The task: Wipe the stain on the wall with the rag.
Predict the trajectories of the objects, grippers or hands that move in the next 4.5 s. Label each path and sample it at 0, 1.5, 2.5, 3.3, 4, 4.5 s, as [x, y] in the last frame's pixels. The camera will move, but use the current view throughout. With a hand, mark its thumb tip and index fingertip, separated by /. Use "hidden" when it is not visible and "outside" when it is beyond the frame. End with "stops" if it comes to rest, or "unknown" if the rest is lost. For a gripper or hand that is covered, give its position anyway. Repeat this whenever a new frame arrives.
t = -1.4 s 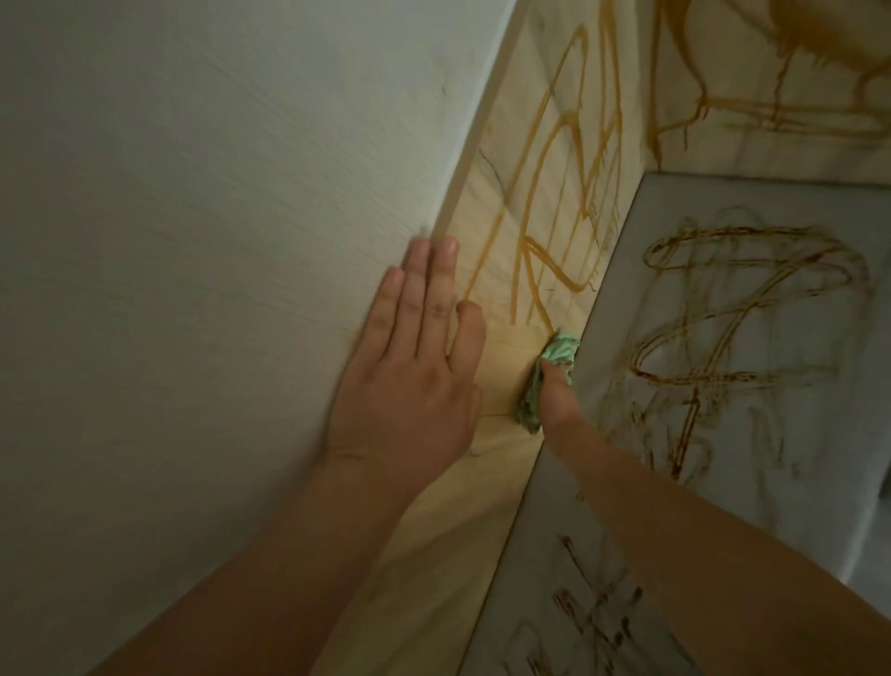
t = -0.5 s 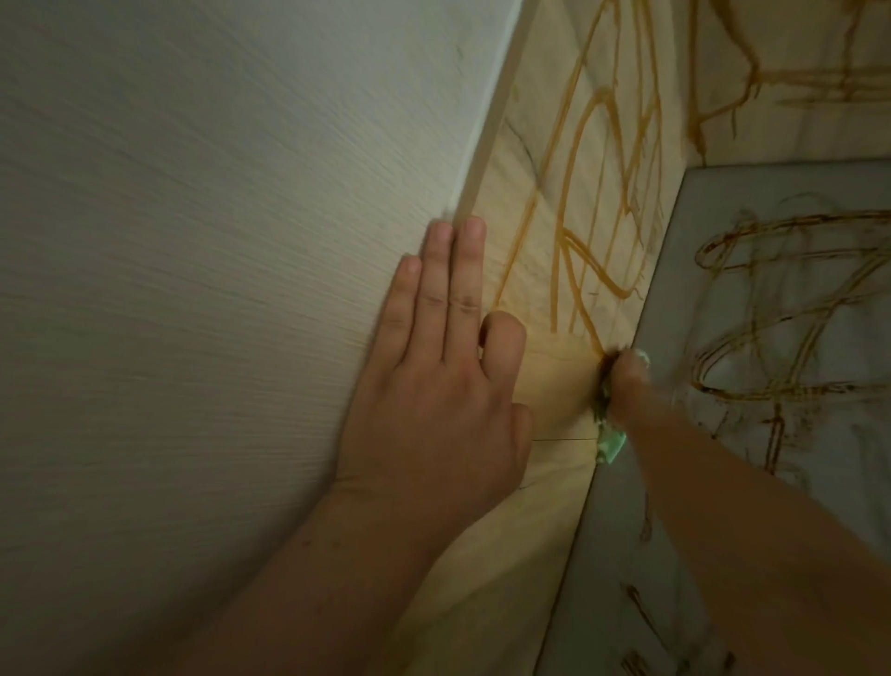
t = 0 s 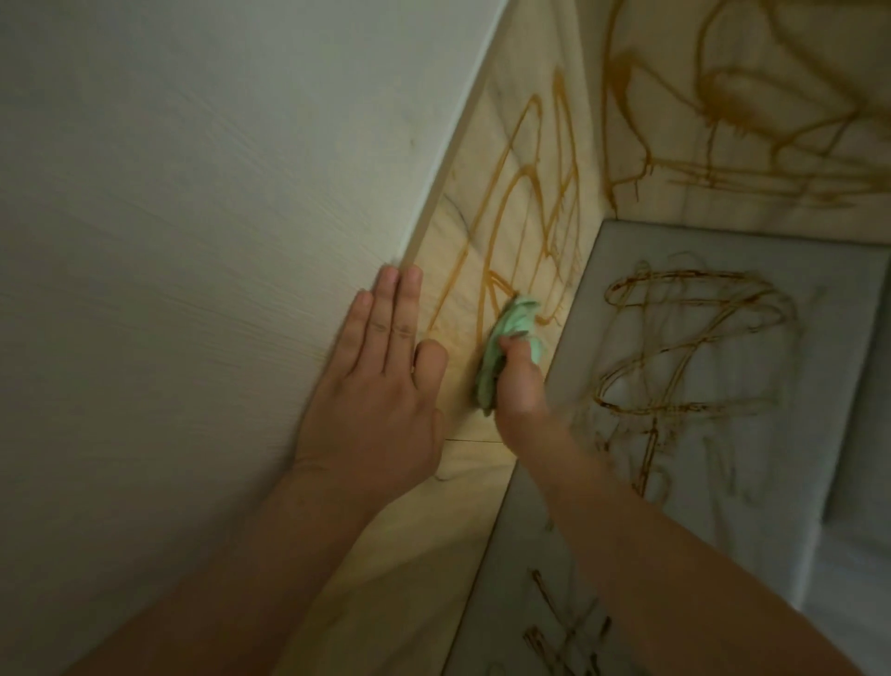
green cleaning rag: [507, 348] [542, 226] [601, 439] [671, 289] [554, 311] [568, 316]
left hand: [426, 384]/[413, 364] [431, 400]/[424, 372] [563, 434]/[561, 415] [666, 266]/[641, 260] [521, 117]/[488, 13] [511, 115]/outside
right hand: [503, 340]/[487, 344] [529, 213]/[534, 223] [637, 381]/[625, 351] [672, 235]/[623, 268] [559, 297]/[573, 289] [573, 322]/[587, 301]

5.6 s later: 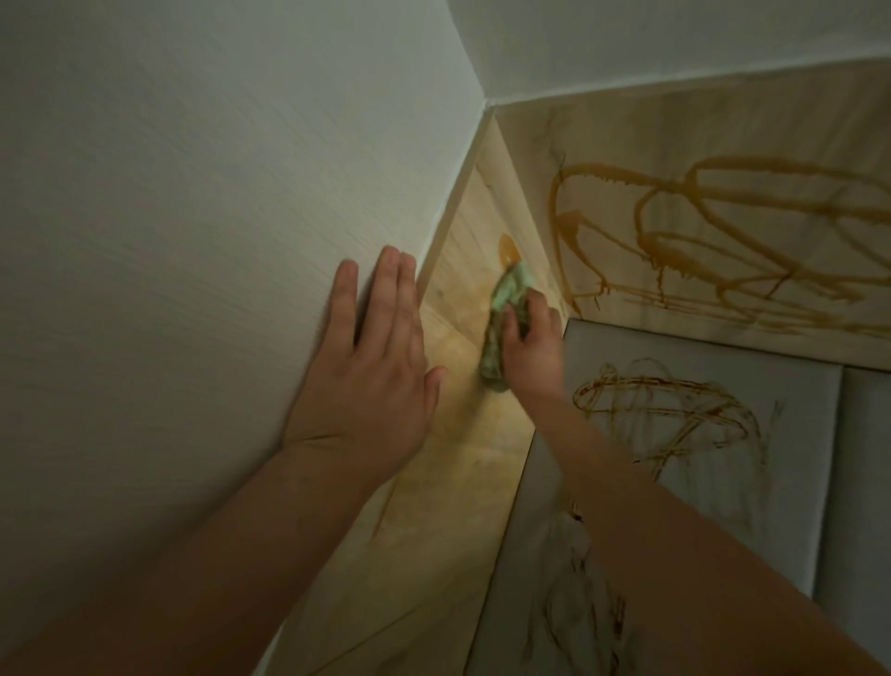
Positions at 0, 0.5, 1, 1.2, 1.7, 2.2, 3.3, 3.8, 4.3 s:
green cleaning rag: [503, 321] [526, 258] [516, 265] [530, 324] [554, 379] [556, 346] [528, 286] [646, 312] [756, 347]
left hand: [451, 351]/[407, 256] [444, 345]/[408, 256] [439, 346]/[431, 253] [470, 326]/[474, 267] [478, 333]/[469, 286] [473, 329]/[470, 282] [472, 323]/[462, 275] [494, 330]/[483, 299] [704, 338]/[700, 331]
right hand: [509, 312]/[515, 300] [529, 269]/[539, 243] [520, 282]/[533, 244] [533, 330]/[539, 304] [548, 387]/[560, 361] [560, 338]/[567, 329] [543, 279]/[525, 256] [669, 295]/[631, 282] [770, 280]/[729, 284]

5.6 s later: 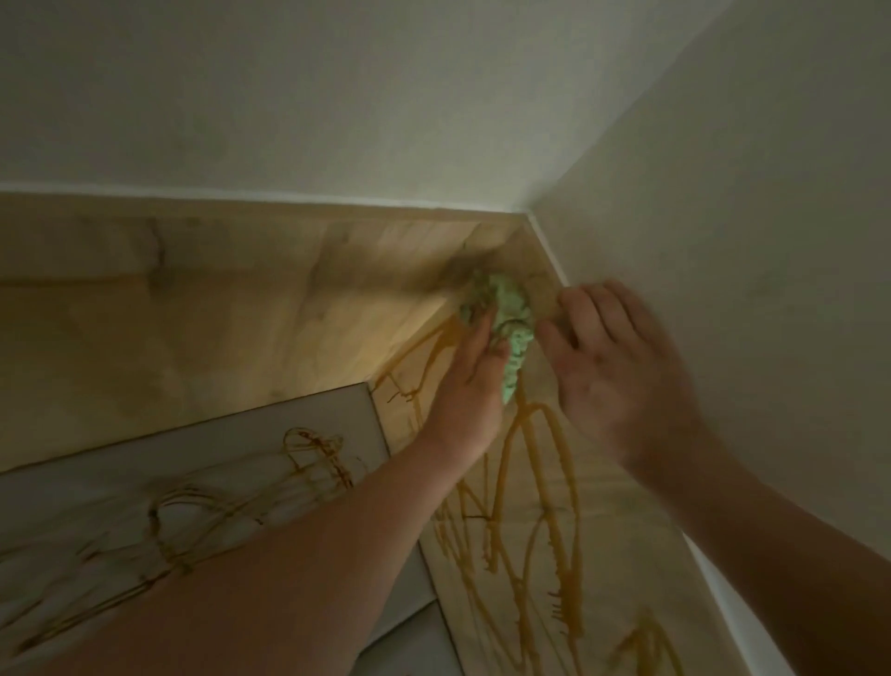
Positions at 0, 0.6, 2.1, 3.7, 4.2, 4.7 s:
green cleaning rag: [501, 323] [466, 326] [479, 361] [489, 431] [460, 432] [411, 454]
left hand: [506, 339]/[507, 299] [479, 350]/[472, 309] [485, 385]/[477, 352] [493, 436]/[487, 431] [468, 448]/[460, 442] [407, 456]/[411, 451]
right hand: [579, 335]/[563, 329] [587, 329]/[571, 331] [572, 337]/[557, 313] [608, 413]/[600, 352] [595, 418]/[591, 349] [593, 406]/[591, 346]

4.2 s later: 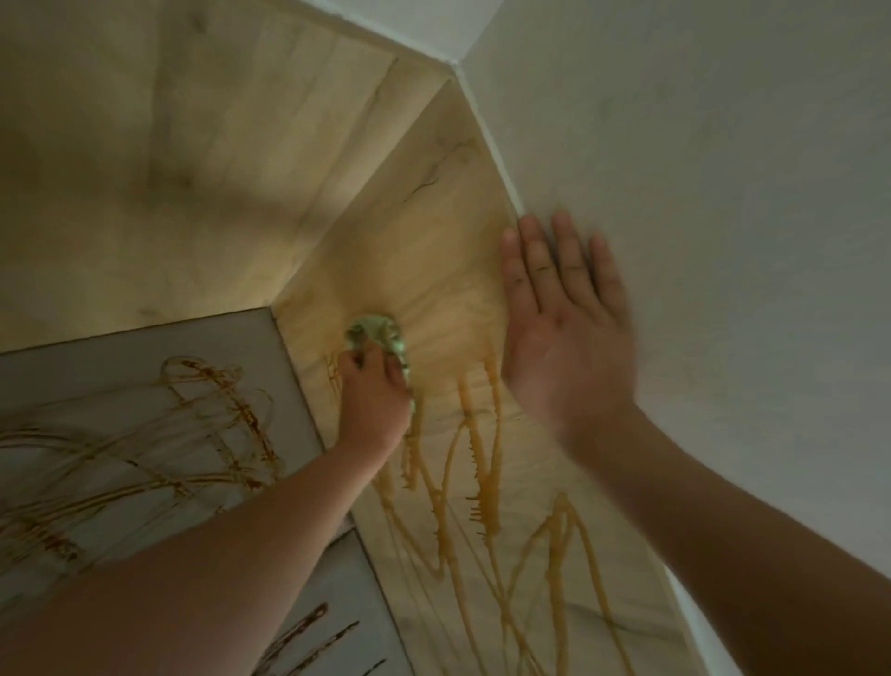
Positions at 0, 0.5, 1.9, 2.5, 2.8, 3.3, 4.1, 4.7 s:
green cleaning rag: [380, 344] [327, 380] [433, 410] [488, 437] [401, 401] [354, 437] [408, 472] [474, 471]
left hand: [389, 359]/[380, 356] [323, 381]/[327, 377] [431, 414]/[427, 399] [498, 469]/[489, 446] [409, 425]/[409, 421] [350, 437]/[345, 425] [408, 477]/[390, 458] [476, 498]/[482, 484]
right hand: [528, 299]/[526, 223] [526, 291]/[527, 220] [554, 341]/[553, 268] [559, 346]/[555, 269] [557, 342]/[554, 268] [539, 341]/[532, 278] [534, 339]/[520, 283] [592, 446]/[567, 389]

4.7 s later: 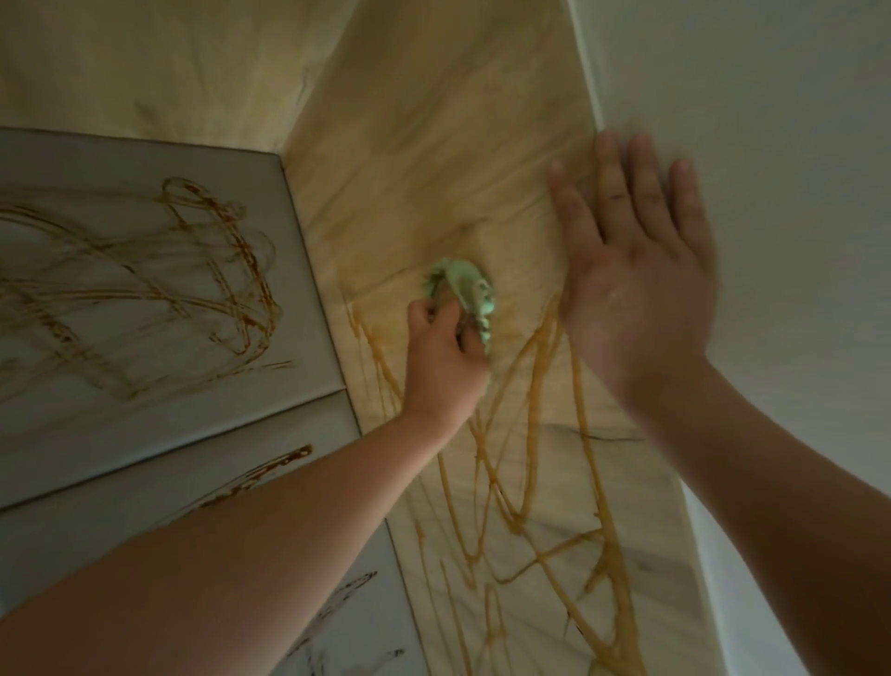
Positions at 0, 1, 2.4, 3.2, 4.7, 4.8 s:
green cleaning rag: [464, 295] [490, 320] [472, 386] [502, 400] [382, 439] [410, 451]
left hand: [462, 322]/[471, 312] [497, 348]/[495, 333] [468, 391]/[458, 374] [500, 410]/[495, 380] [386, 445]/[376, 427] [407, 458]/[415, 442]
right hand: [593, 225]/[577, 152] [604, 226]/[571, 173] [584, 233]/[550, 197] [668, 410]/[660, 327] [640, 412]/[609, 328] [637, 414]/[610, 330]

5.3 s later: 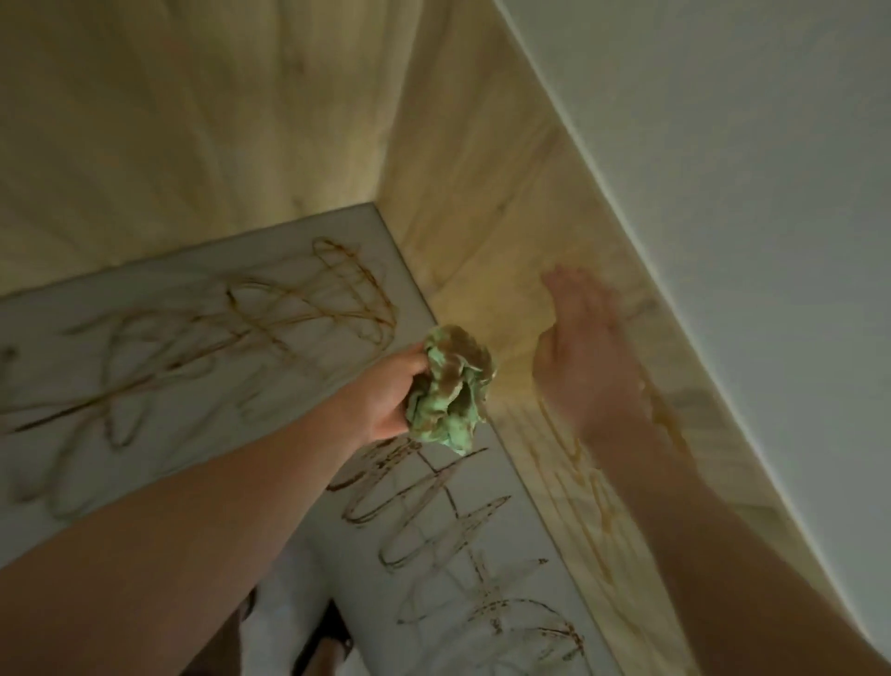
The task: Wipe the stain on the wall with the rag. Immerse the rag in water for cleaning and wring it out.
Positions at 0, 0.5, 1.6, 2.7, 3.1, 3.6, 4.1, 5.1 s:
green cleaning rag: [450, 387] [198, 435] hidden hidden hidden hidden hidden hidden
left hand: [439, 367]/[464, 357] [169, 399]/[223, 404] unknown
right hand: [560, 333]/[550, 276] [313, 383]/[306, 359] unknown

